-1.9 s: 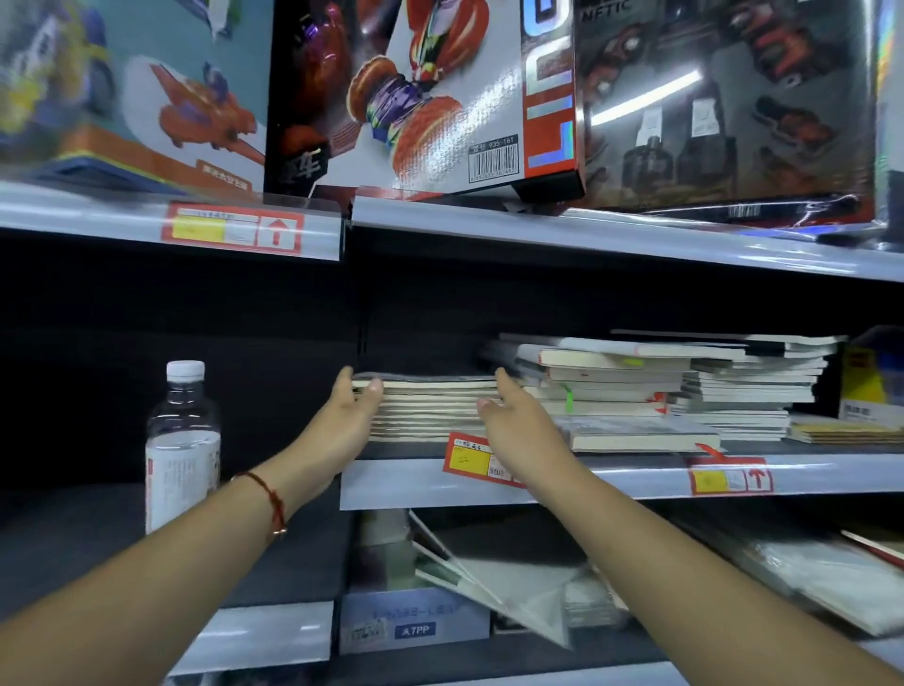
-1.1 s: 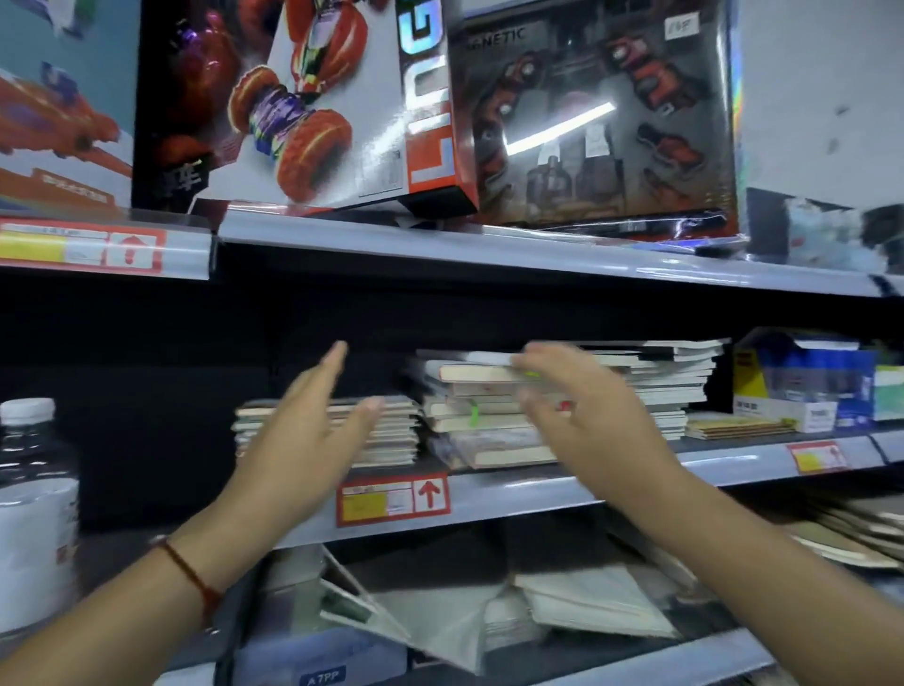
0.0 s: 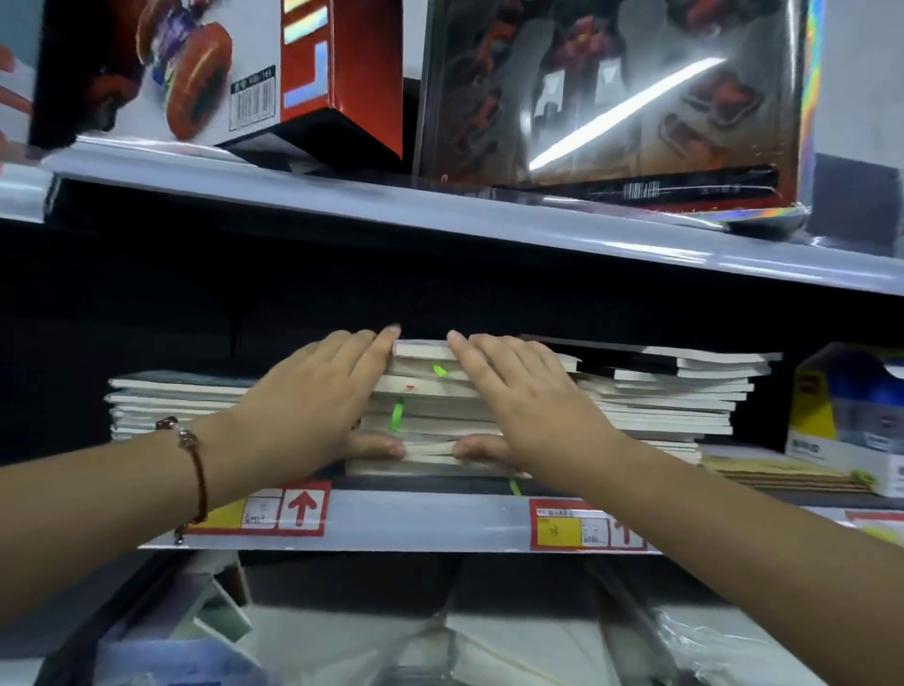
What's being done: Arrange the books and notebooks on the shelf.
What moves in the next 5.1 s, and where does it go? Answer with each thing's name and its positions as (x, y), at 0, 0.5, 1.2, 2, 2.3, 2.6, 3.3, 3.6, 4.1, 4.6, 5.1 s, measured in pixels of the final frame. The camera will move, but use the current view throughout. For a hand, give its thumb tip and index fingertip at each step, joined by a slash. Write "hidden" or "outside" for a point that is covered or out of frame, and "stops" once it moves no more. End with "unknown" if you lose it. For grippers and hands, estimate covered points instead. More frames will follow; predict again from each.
stack of thick cream notebooks with green ribbons: (431, 407) (430, 408) (441, 408) (466, 406) (468, 409) (470, 404) (466, 412) (460, 407) (452, 404) (446, 404) (449, 411)
left hand: (416, 441)/(392, 319) (406, 453)/(389, 322) (406, 386)/(348, 303) (444, 389)/(423, 290) (465, 449)/(493, 360) (457, 441)/(491, 370) (461, 440)/(502, 374) (446, 343)/(444, 295) (378, 324)/(390, 347) (366, 329)/(374, 350) (428, 441)/(457, 343)
right hand: (449, 445)/(460, 337) (458, 462)/(460, 338) (477, 367)/(542, 334) (469, 452)/(550, 355) (497, 447)/(546, 351) (487, 412)/(533, 366) (494, 376)/(551, 342) (530, 340)/(552, 341) (533, 340)/(514, 350) (531, 346)/(514, 368) (472, 442)/(469, 351)

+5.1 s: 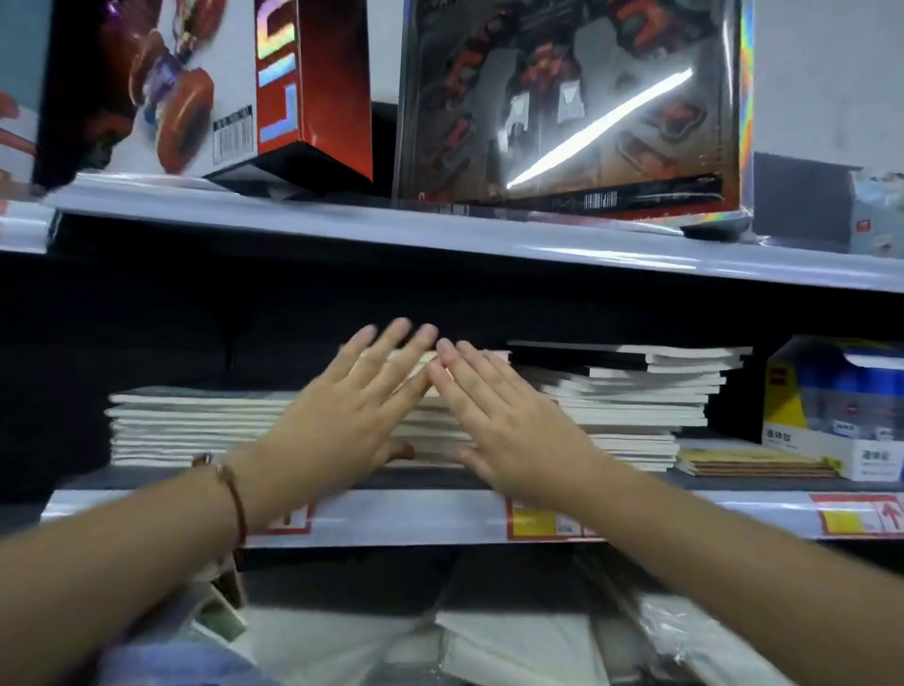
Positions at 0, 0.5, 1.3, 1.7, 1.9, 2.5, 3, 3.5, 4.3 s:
stack of thick cream notebooks with green ribbons: (428, 413) (430, 408) (401, 399) stops
stack of thin white-edged notebooks: (629, 403) (629, 403) (629, 403) (630, 405) (611, 404) (613, 411) (578, 416) (586, 411) (585, 410)
left hand: (409, 442)/(431, 348) (402, 437)/(446, 408) (618, 407)/(613, 347) (677, 352)/(580, 357) (624, 347)/(592, 381) (646, 407)/(638, 343) (583, 405)/(613, 359) (617, 444)/(650, 396) (616, 429)/(643, 371)
right hand: (450, 441)/(441, 355) (465, 447)/(435, 397) (694, 461)/(674, 414) (773, 343)/(781, 333) (724, 329)/(705, 343) (671, 430)/(659, 369) (648, 441)/(617, 393) (685, 340)/(635, 371) (665, 365)/(660, 327)

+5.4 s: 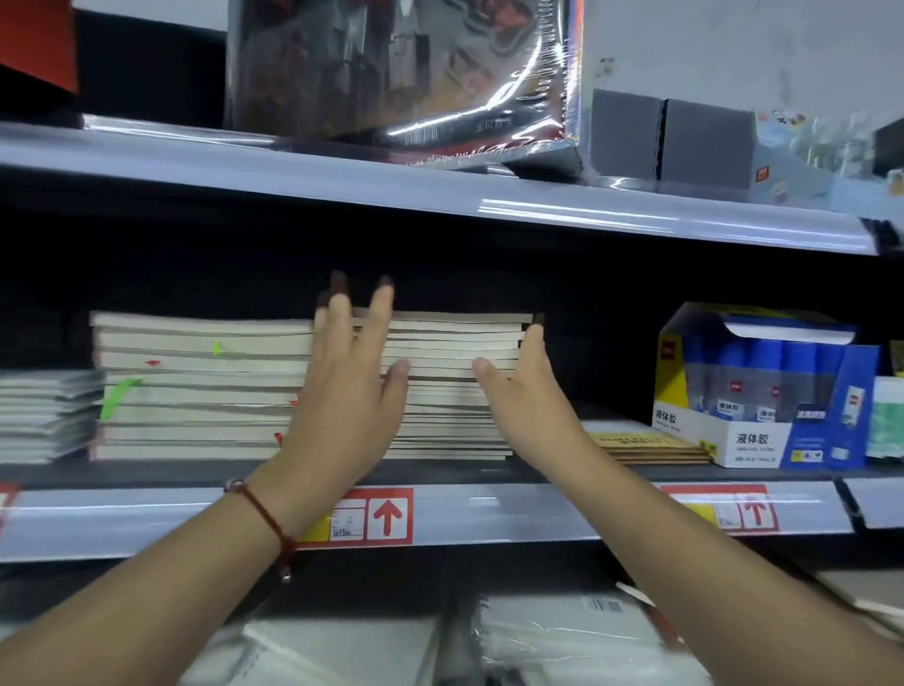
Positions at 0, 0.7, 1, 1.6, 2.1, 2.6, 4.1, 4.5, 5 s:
left hand: (407, 357)/(384, 279) (380, 414)/(395, 348) outside/(349, 667) outside outside outside outside outside outside
right hand: (476, 352)/(529, 310) (454, 420)/(468, 341) outside/(439, 632) outside outside outside outside outside outside

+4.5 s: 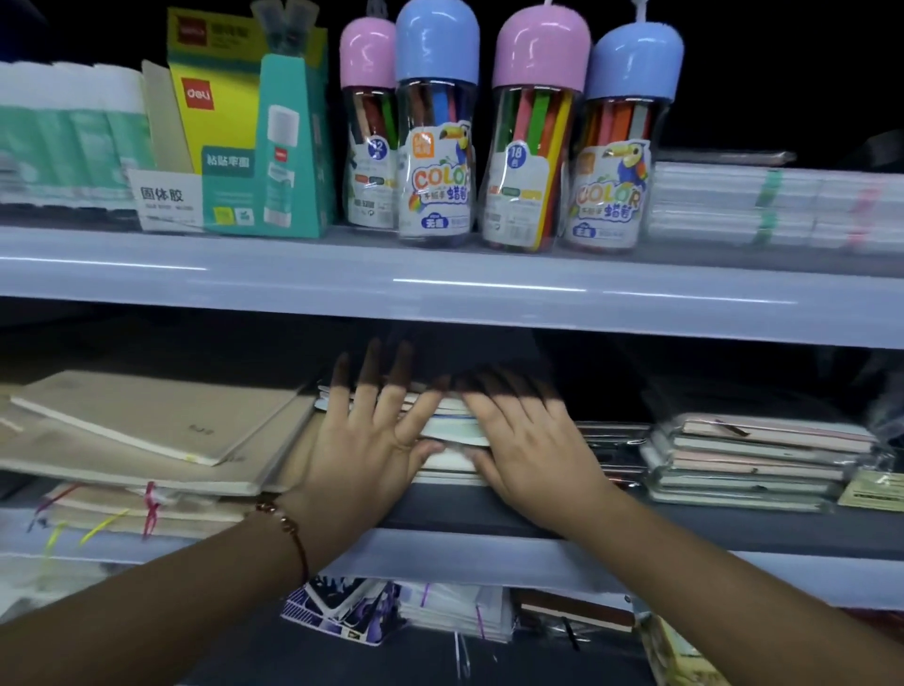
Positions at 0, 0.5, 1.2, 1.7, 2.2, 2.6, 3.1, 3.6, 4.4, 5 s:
stack of blue-covered notebooks: (449, 431) (440, 429) (445, 418) (412, 400) (432, 422) (437, 423) (438, 412) (430, 412) stops
left hand: (437, 440)/(436, 363) (408, 408)/(310, 334) (427, 455)/(392, 376) (427, 485)/(463, 415) (413, 447)/(452, 391) (362, 363)/(349, 374) (362, 373)/(350, 376) (384, 395)/(315, 345) (435, 486)/(417, 414) (431, 482)/(422, 414)
right hand: (462, 444)/(467, 380) (490, 395)/(528, 400) (461, 433)/(502, 399) (449, 460)/(460, 381) (466, 429)/(480, 354) (502, 367)/(494, 399) (465, 405)/(494, 409) (470, 418)/(509, 441) (481, 424)/(488, 424) (502, 413)/(515, 391)

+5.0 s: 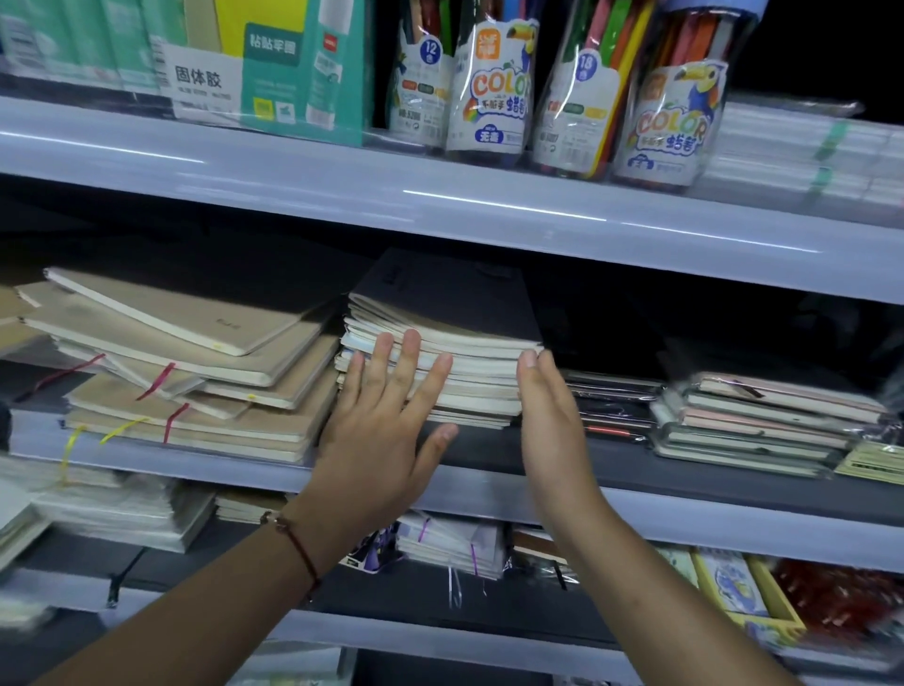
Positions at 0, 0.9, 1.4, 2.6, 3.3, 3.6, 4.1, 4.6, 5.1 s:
stack of beige notebooks with pink and yellow ribbons: (191, 354) (191, 354) (191, 354) (230, 336) (211, 338) (205, 335) (218, 338) (220, 340) (229, 343)
left hand: (446, 419)/(440, 353) (448, 446)/(427, 370) (415, 459)/(420, 376) (178, 388)/(168, 277) (160, 341)/(130, 268) (155, 333)/(133, 266) (200, 350)/(152, 267) (175, 317)/(166, 294) (186, 385)/(196, 279)
right hand: (526, 355)/(535, 338) (479, 385)/(522, 334) (476, 385)/(525, 308) (269, 400)/(268, 293) (287, 358)/(271, 304) (229, 381)/(270, 299) (255, 364)/(274, 296) (266, 349)/(291, 290) (262, 385)/(248, 287)

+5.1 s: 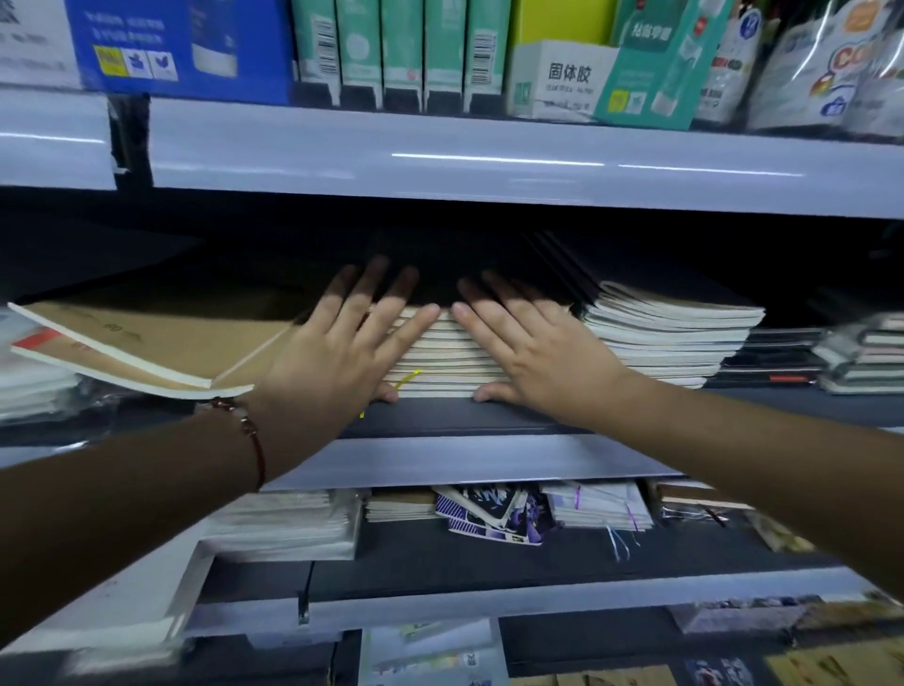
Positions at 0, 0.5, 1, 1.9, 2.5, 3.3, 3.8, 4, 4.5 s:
stack of beige notebooks with pink and yellow ribbons: (441, 347) (442, 343) (465, 340) (457, 337) stops
brown kraft notebooks: (162, 332) (162, 332) (162, 332) (162, 332) (162, 332) (162, 332) (162, 332) (154, 335) (222, 324)
left hand: (389, 395)/(424, 287) (410, 356)/(429, 286) (396, 331)/(333, 287) (398, 342)/(350, 285) (422, 353)/(438, 287) (420, 376)/(392, 302) (151, 399)/(131, 332) (90, 384)/(70, 295) (173, 381)/(177, 329)
right hand: (474, 384)/(466, 287) (467, 374)/(470, 287) (533, 367)/(564, 309) (497, 329)/(531, 310) (509, 363)/(486, 311) (542, 379)/(506, 326) (298, 409)/(282, 355) (159, 435)/(155, 354) (320, 402)/(252, 353)

